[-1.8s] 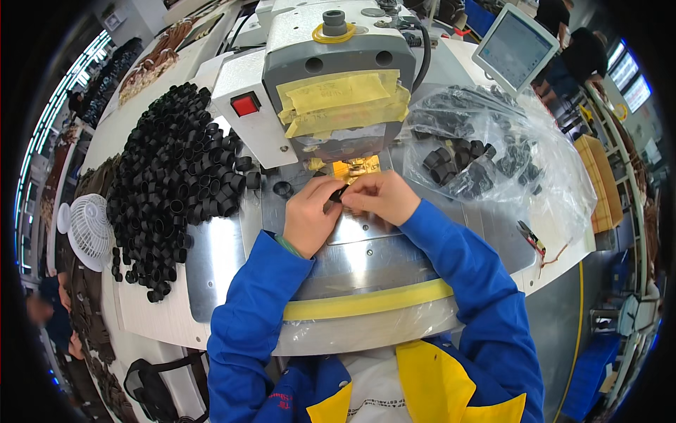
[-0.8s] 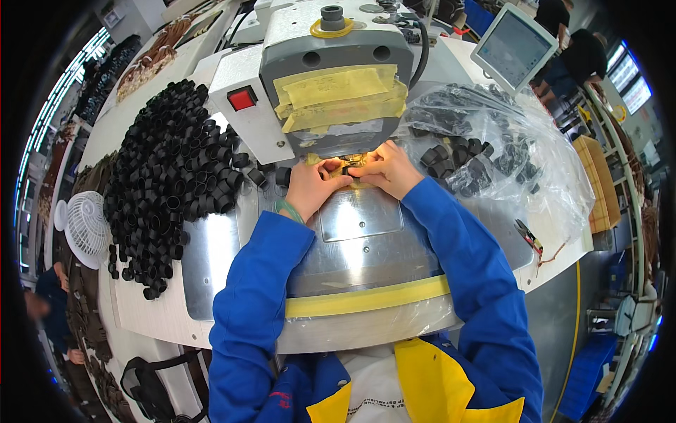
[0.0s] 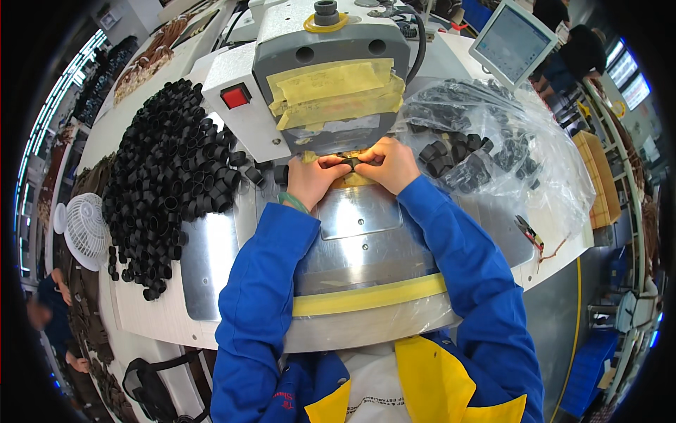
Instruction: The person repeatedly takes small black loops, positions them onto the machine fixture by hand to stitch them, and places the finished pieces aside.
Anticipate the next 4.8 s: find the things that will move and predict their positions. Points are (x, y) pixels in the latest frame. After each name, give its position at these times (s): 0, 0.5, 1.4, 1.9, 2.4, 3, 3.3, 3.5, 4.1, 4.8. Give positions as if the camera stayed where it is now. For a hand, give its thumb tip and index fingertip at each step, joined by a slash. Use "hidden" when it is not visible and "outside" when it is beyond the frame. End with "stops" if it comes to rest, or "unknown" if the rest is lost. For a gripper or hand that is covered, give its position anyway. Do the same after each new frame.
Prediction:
small black loop: (352, 163) (349, 163) (353, 180) (357, 207) (348, 164) stops
left hand: (346, 169)/(338, 165) (343, 169)/(336, 166) (348, 186)/(339, 181) (349, 189)/(355, 180) (345, 172)/(337, 165) stops
right hand: (360, 169)/(366, 160) (358, 167)/(362, 158) (362, 186)/(360, 175) (352, 207)/(367, 201) (358, 171)/(362, 164) (359, 168)/(365, 160) stops

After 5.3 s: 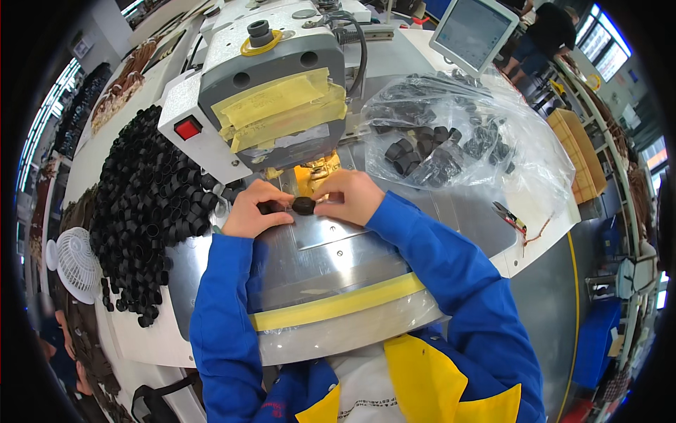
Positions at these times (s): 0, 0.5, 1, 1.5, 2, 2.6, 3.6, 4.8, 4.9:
small black loop: (303, 205) (241, 197) (249, 191) stops
small black loop: hidden (395, 151) (322, 202) (322, 201) (320, 182) (324, 172) stops
left hand: (287, 218)/(289, 197) (257, 198)/(255, 184) (319, 216)/(320, 192) (314, 212)/(315, 194) (302, 190)/(301, 175) (325, 177)/(313, 175) (316, 176)/(307, 172) stops
right hand: (324, 206)/(326, 193) (391, 159)/(392, 145) (323, 191)/(327, 203) (331, 201)/(330, 189) (332, 192)/(325, 182) (337, 178)/(335, 169) (330, 173)/(334, 167) stops

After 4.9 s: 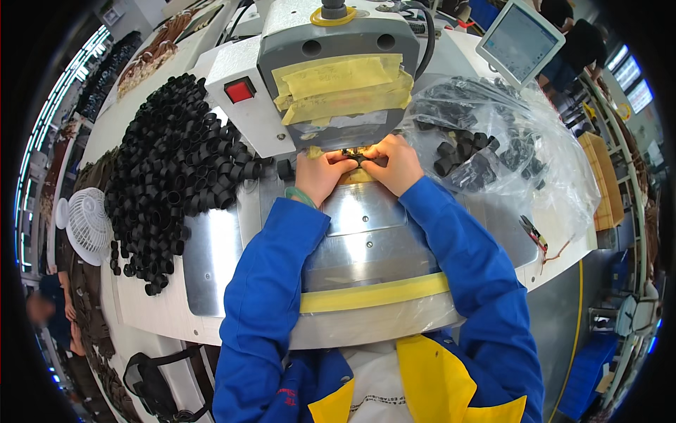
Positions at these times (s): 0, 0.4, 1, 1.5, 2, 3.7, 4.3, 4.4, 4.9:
small black loop: (359, 159) (357, 185) (360, 191) (359, 159) (358, 159) (360, 161) (271, 172) (268, 170) (274, 163)
small black loop: hidden hidden hidden hidden hidden hidden (444, 146) (448, 142) (359, 181)
left hand: (353, 163)/(345, 159) (356, 191)/(347, 184) (350, 184)/(348, 173) (351, 166)/(344, 159) (353, 166)/(344, 161) (351, 166)/(342, 161) (286, 176)/(288, 162) (284, 172)/(285, 159) (340, 201)/(355, 178)
right hand: (368, 165)/(372, 157) (367, 190)/(369, 179) (368, 200)/(373, 194) (367, 165)/(372, 158) (366, 166)/(372, 157) (365, 165)/(372, 158) (436, 144)/(441, 133) (441, 146)/(442, 135) (358, 174)/(351, 171)

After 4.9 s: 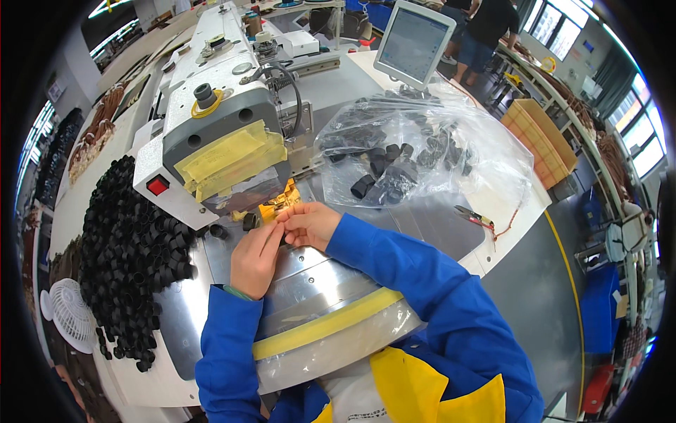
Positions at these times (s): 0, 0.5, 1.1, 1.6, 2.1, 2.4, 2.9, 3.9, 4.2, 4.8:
small black loop: (285, 227) (290, 224) (285, 214) (284, 206) (284, 206) (285, 206) (280, 207) (290, 229) (295, 239) (282, 208)
left hand: (275, 249)/(279, 226) (284, 246)/(282, 226) (274, 221)/(268, 218) (281, 213)/(272, 210) (281, 212)/(274, 211) (281, 212)/(274, 212) (278, 212)/(271, 211) (286, 235)/(278, 235) (284, 227)/(285, 219) (281, 216)/(272, 211)
right hand: (283, 221)/(277, 219) (297, 232)/(293, 219) (298, 220)/(289, 215) (292, 209)/(296, 199) (292, 210)/(298, 202) (292, 210)/(298, 201) (288, 210)/(293, 200) (298, 232)/(294, 221) (290, 242)/(299, 234) (292, 211)/(294, 206)

